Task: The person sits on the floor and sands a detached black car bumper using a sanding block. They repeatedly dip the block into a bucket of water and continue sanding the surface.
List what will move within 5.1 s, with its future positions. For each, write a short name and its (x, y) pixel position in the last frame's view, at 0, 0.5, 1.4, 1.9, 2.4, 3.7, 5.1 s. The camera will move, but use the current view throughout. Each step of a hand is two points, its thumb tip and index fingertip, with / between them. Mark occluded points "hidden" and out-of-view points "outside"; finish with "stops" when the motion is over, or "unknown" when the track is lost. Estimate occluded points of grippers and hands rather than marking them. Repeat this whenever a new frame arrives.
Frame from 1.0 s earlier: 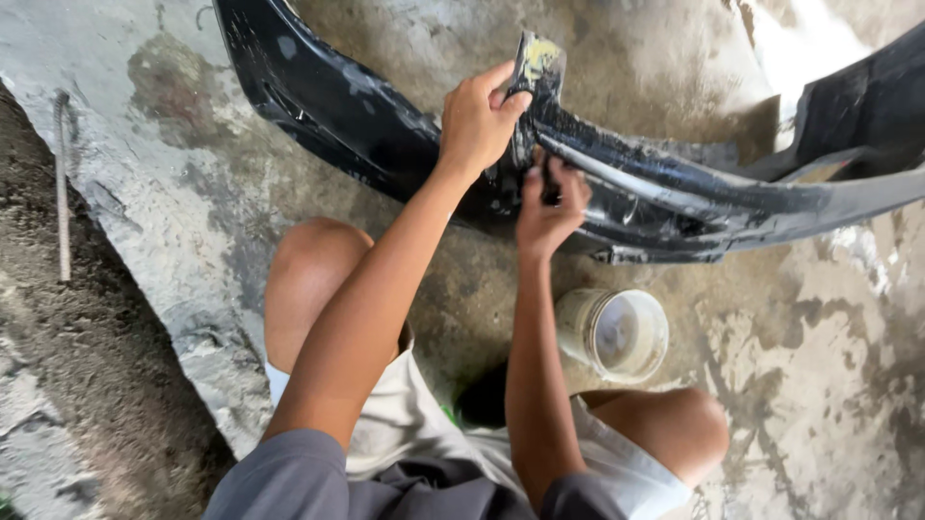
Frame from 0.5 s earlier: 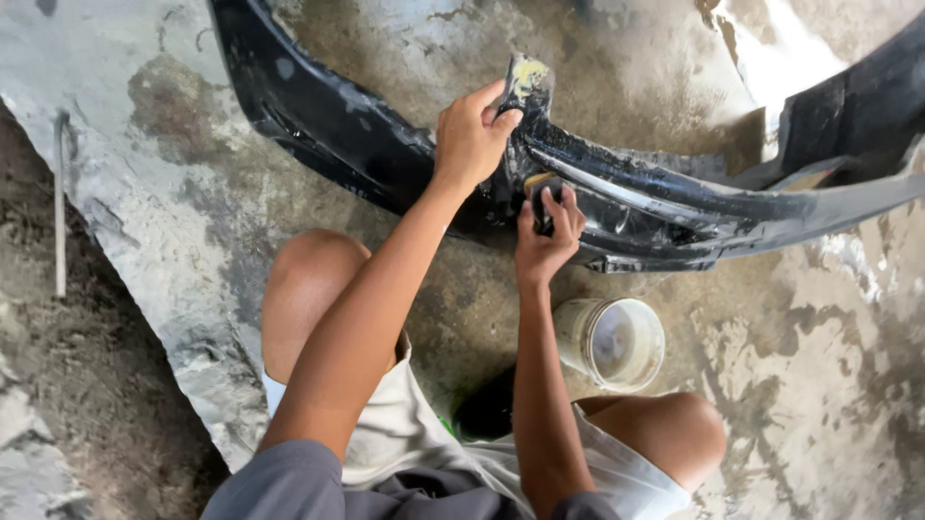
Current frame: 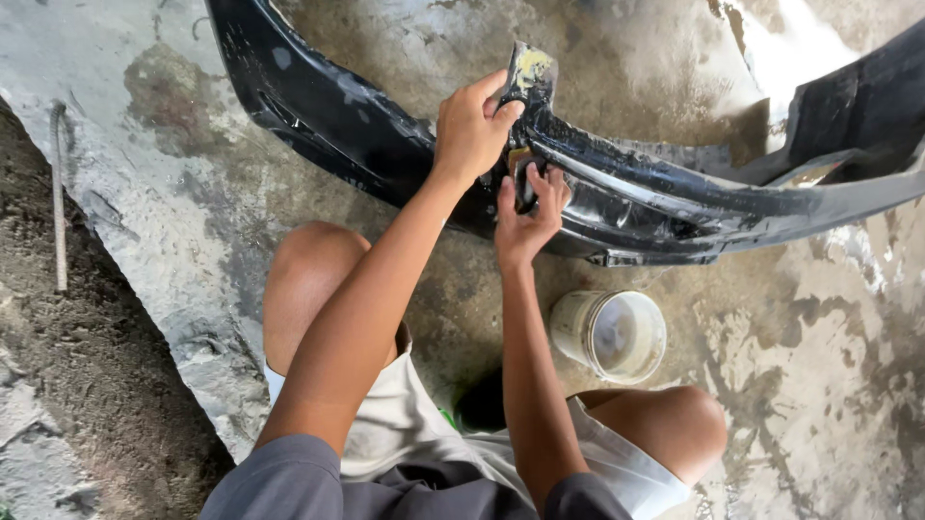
black car bumper: (619, 192) (617, 191) (591, 180) (563, 167) (554, 163) (540, 170) (532, 171)
black and yellow sanding block: (526, 178) (520, 193) (624, 285) (645, 285) (659, 292) (663, 303) (661, 304)
left hand: (521, 106)/(505, 70) (519, 106)/(502, 72) (497, 124)/(465, 61) (446, 153)/(458, 94) (454, 180)/(467, 134) (378, 90)/(445, 92) (425, 84)/(432, 85)
right hand: (515, 193)/(536, 180) (501, 206)/(520, 192) (612, 303)/(618, 276) (629, 301)/(646, 281) (642, 310)/(659, 292) (647, 323)/(666, 310) (647, 327)/(663, 313)

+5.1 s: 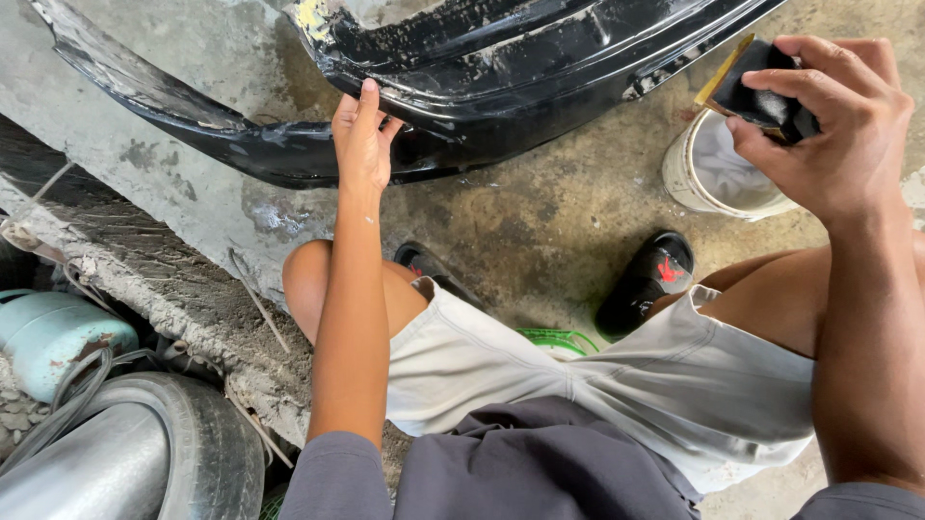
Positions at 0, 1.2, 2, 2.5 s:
black car bumper: (520, 65) (520, 90) (547, 84) (552, 76)
black and yellow sanding block: (760, 90) (738, 201) (434, 149) (463, 147)
left hand: (369, 84)/(379, 77) (404, 134)/(388, 117) (362, 136)/(412, 107) (386, 107)/(427, 105)
right hand: (762, 130)/(767, 100) (696, 184)/(726, 185) (433, 181)/(433, 150) (472, 176)/(472, 150)

